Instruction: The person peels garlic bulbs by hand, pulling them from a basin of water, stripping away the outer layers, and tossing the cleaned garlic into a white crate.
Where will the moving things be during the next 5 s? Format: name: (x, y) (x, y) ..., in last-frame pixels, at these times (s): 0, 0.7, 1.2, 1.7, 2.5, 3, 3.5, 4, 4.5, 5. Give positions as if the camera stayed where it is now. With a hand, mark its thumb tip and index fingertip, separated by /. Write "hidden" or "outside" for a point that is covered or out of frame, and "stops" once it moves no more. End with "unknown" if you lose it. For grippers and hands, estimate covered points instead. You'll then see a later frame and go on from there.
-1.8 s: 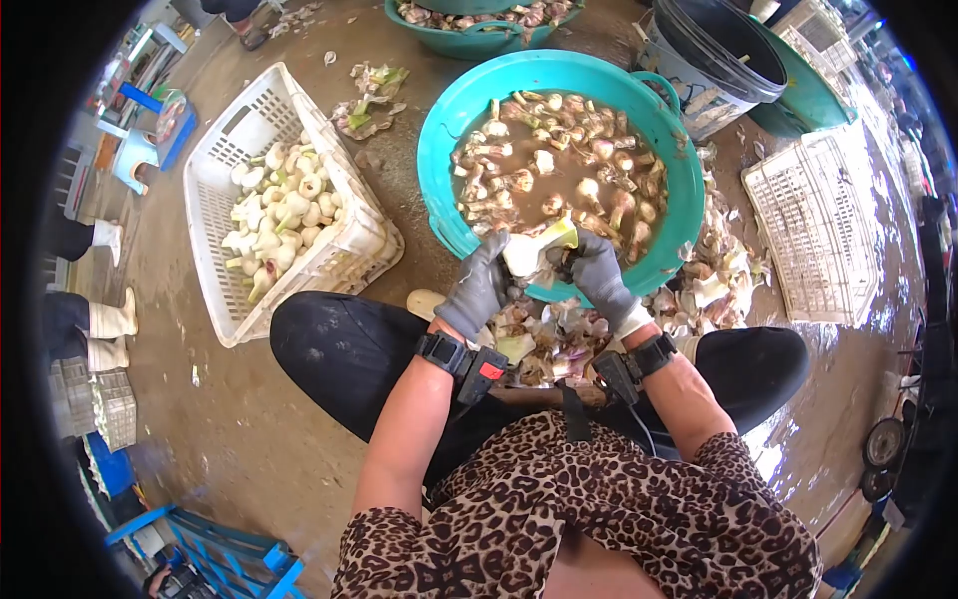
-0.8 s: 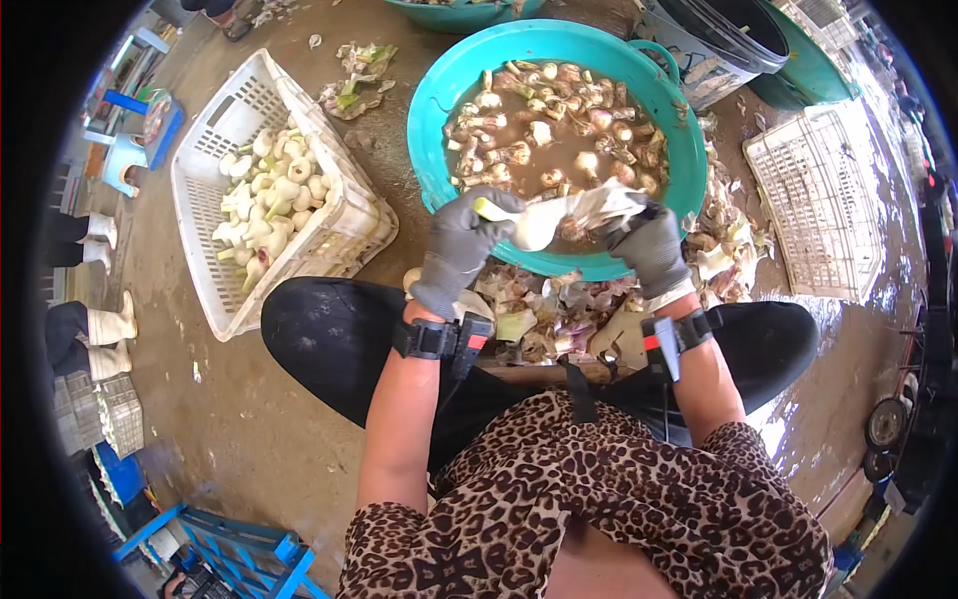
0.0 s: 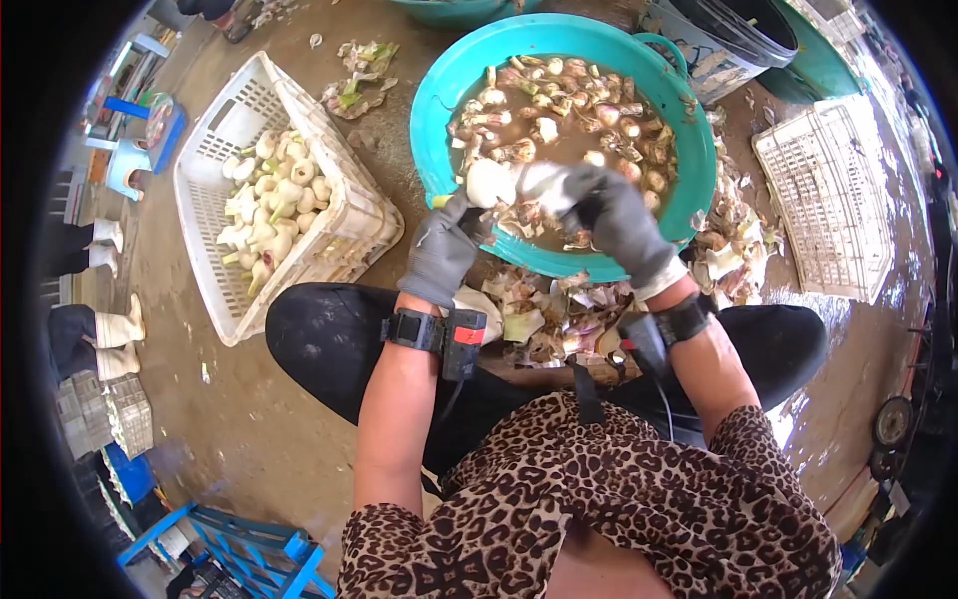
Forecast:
garlic bulb with short stem: hidden (590, 218) (535, 207) (546, 223) (534, 213) (549, 241) (334, 161) hidden hidden hidden
left hand: (464, 197)/(480, 186) (420, 174)/(447, 164) (551, 229)/(534, 188) (555, 249)/(541, 191) (521, 200)/(517, 203) (544, 235)/(536, 218) (329, 184)/(355, 140) (462, 176)/(471, 158) (568, 246)/(539, 182) (544, 217)/(537, 190)
right hand: (576, 186)/(564, 182) (604, 227)/(603, 215) (588, 191)/(577, 206) (567, 209)/(561, 212) (573, 233)/(562, 223) (597, 225)/(592, 224) (624, 273)/(626, 258) (560, 227)/(560, 220) (571, 207)/(566, 202) (571, 215)/(565, 212)

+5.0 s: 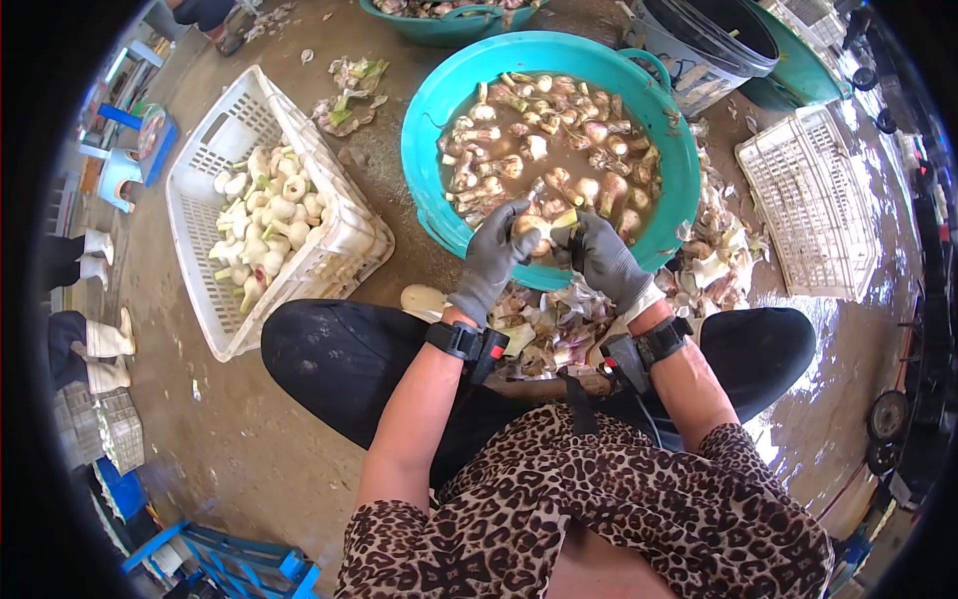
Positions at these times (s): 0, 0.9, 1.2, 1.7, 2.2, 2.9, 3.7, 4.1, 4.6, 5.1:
garlic bulb with pale stem: (533, 232) (522, 236) (523, 241) (517, 220) (541, 247) (401, 155) hidden hidden hidden hidden
small garlic bulb with green stem: hidden hidden hidden hidden hidden hidden (539, 227) (538, 238) (533, 237) (513, 231)
left hand: (534, 231)/(527, 205) (484, 204)/(477, 203) (533, 231)/(504, 229) (497, 214)/(497, 210) (535, 246)/(525, 232) (375, 178)/(392, 159) (537, 243)/(532, 194) (554, 254)/(542, 222) (545, 255)/(531, 219) (489, 209)/(514, 221)
right hand: (560, 228)/(554, 226) (563, 242)/(551, 235) (544, 264)/(542, 249) (622, 263)/(610, 255) (567, 241)/(574, 237) (600, 286)/(603, 285) (587, 220)/(568, 229) (549, 228)/(562, 228) (546, 224)/(549, 233) (549, 240)/(544, 221)

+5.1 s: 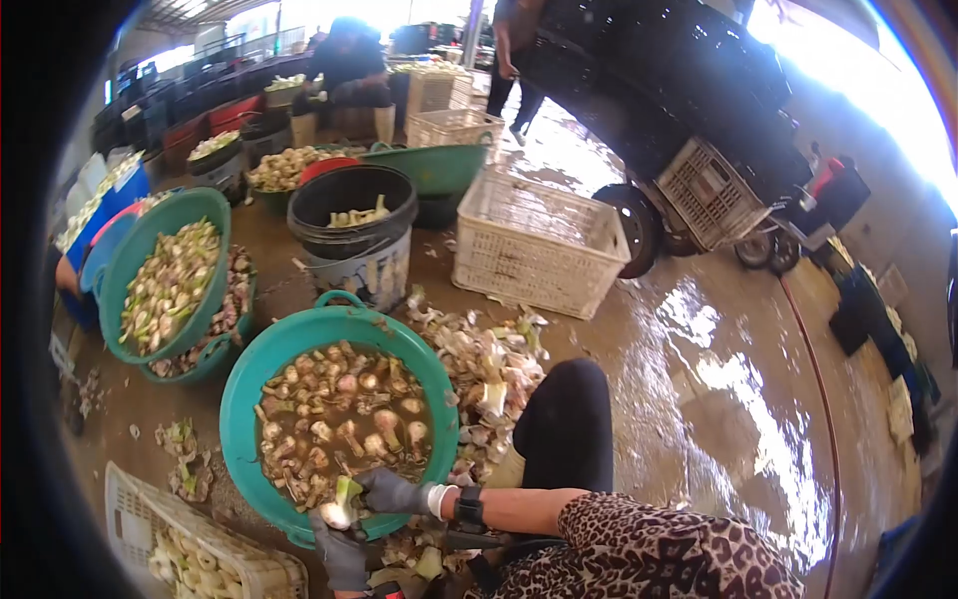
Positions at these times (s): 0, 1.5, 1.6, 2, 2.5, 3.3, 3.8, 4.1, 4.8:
small garlic bulb with green stem: (337, 512) (313, 502) (351, 503) (330, 256) hidden hidden hidden hidden hidden
garlic bulb with pale green stem: (418, 434) (418, 434) (418, 434) (418, 434) (402, 454) (354, 504) (354, 504) (352, 504) (324, 508)
left hand: (311, 512)/(332, 506) (308, 519)/(306, 510) (340, 514)/(336, 509) (381, 511)/(367, 502) (382, 505)/(372, 496) (371, 510)/(335, 495) (332, 507)/(347, 506) (332, 505)/(338, 496) (305, 511)/(308, 508)
right hand: (362, 500)/(349, 490) (388, 479)/(376, 470) (378, 486)/(367, 479) (356, 305)/(339, 316) (400, 449)/(393, 444) (356, 488)/(360, 495) (369, 498)/(366, 496) (365, 496)/(361, 495) (400, 486)/(393, 481)

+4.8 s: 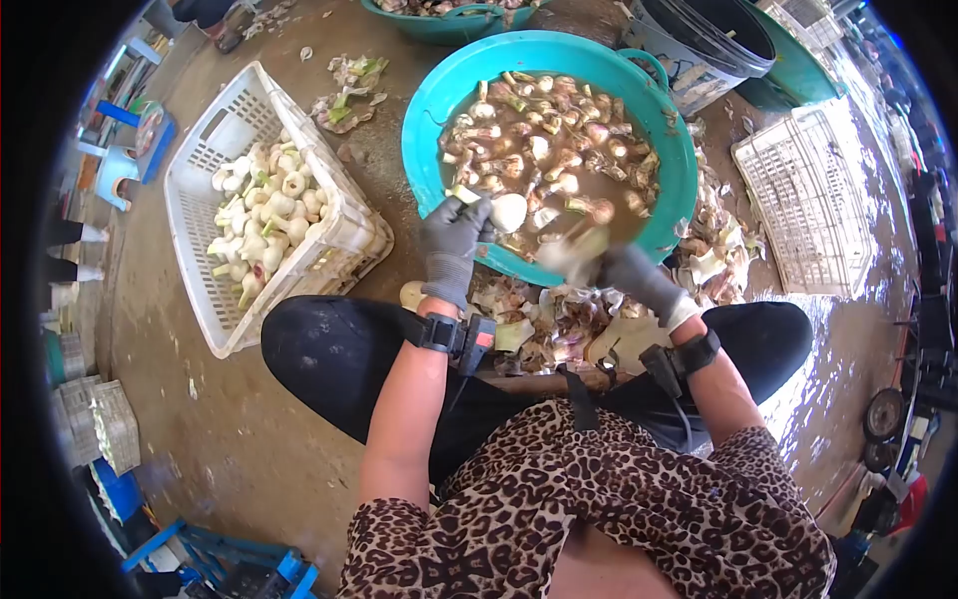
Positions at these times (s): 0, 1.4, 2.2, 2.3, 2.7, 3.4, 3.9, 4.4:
garlic bulb with pale green stem: (506, 211) (476, 185) hidden hidden hidden hidden hidden hidden
pink-streaked garlic bulb: (599, 211) hidden (544, 235) (539, 234) (536, 228) (534, 217) (522, 204) (551, 247)
left hand: (485, 198)/(488, 197) (437, 191)/(445, 185) (552, 239)/(531, 186) (553, 251)/(539, 193) (551, 248)/(537, 200) (505, 210)/(535, 208) (526, 218)/(518, 195) (551, 245)/(544, 224)
right hand: (598, 257)/(593, 246) (587, 220)/(578, 210) (565, 211)/(561, 214) (559, 209)/(556, 217) (566, 220)/(563, 226) (582, 226)/(577, 226) (571, 223)/(562, 202) (566, 240)/(564, 214)

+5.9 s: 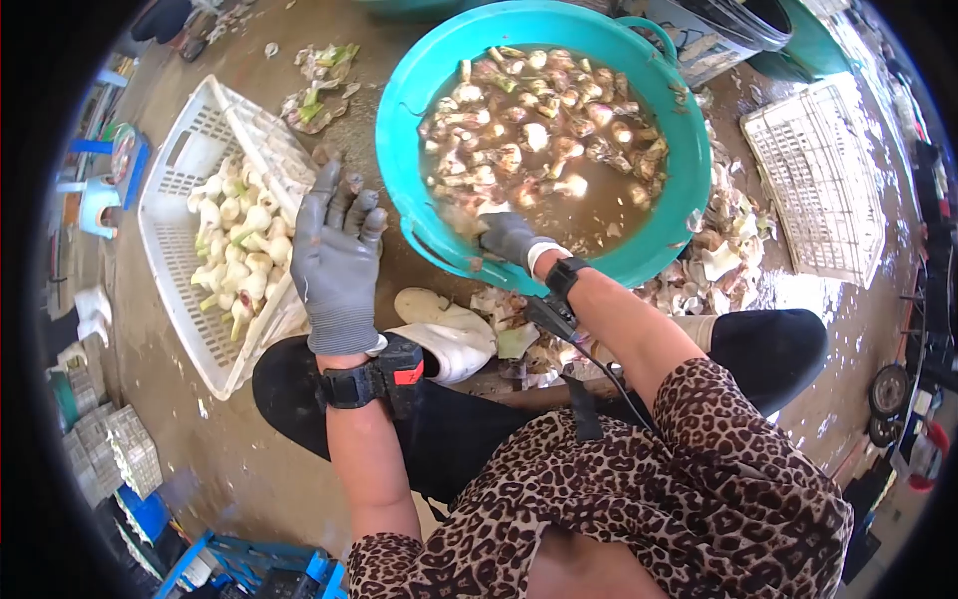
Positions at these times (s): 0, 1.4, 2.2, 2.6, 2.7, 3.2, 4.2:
garlic bulb with long green stem: (491, 214) (535, 242) (519, 246) (522, 245) (519, 245) (513, 239) (482, 216)
left hand: (303, 204)/(338, 171) (543, 261)/(524, 202) (533, 258)/(525, 225) (546, 265)/(520, 217) (524, 246)/(512, 217) (481, 222)/(511, 226) (447, 217)/(446, 194)
right hand: (487, 240)/(488, 229) (570, 219)/(567, 226) (557, 244)/(552, 240) (555, 239)/(551, 238) (552, 248)/(548, 246) (558, 249)/(546, 233) (611, 290)/(606, 275)

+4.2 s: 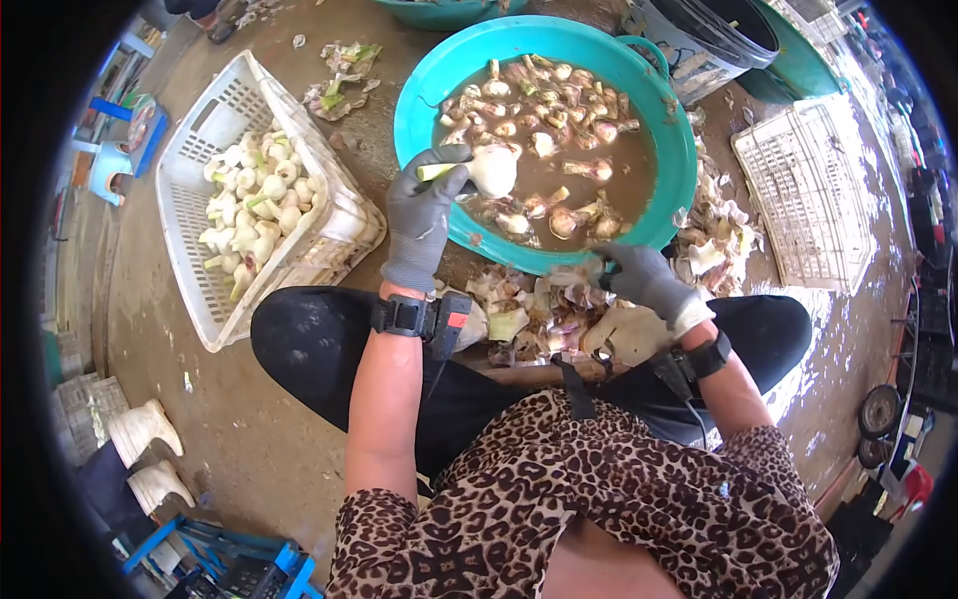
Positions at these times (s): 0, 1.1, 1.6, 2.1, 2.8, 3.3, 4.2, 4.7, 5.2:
garlic bulb with long green stem: (491, 171) (536, 224) hidden hidden hidden hidden hidden hidden hidden
large garlic bulb: (566, 222) (566, 222) (566, 222) (550, 205) (531, 206) (514, 193) (508, 176) (531, 198) (196, 183)
left hand: (462, 167)/(462, 151) (528, 219)/(529, 201) (366, 150)/(406, 126) (550, 232)/(534, 162) (544, 236)/(525, 179) (479, 175)/(517, 191) (477, 187)/(478, 166) (507, 207)/(513, 183) (289, 174)/(326, 124)
right hand: (601, 266)/(597, 254) (568, 214)/(574, 208) (589, 215)/(580, 191) (576, 201)/(576, 205) (562, 204)/(560, 193) (567, 221)/(555, 198) (688, 201)/(675, 191) (574, 185)/(567, 162) (603, 230)/(596, 211)

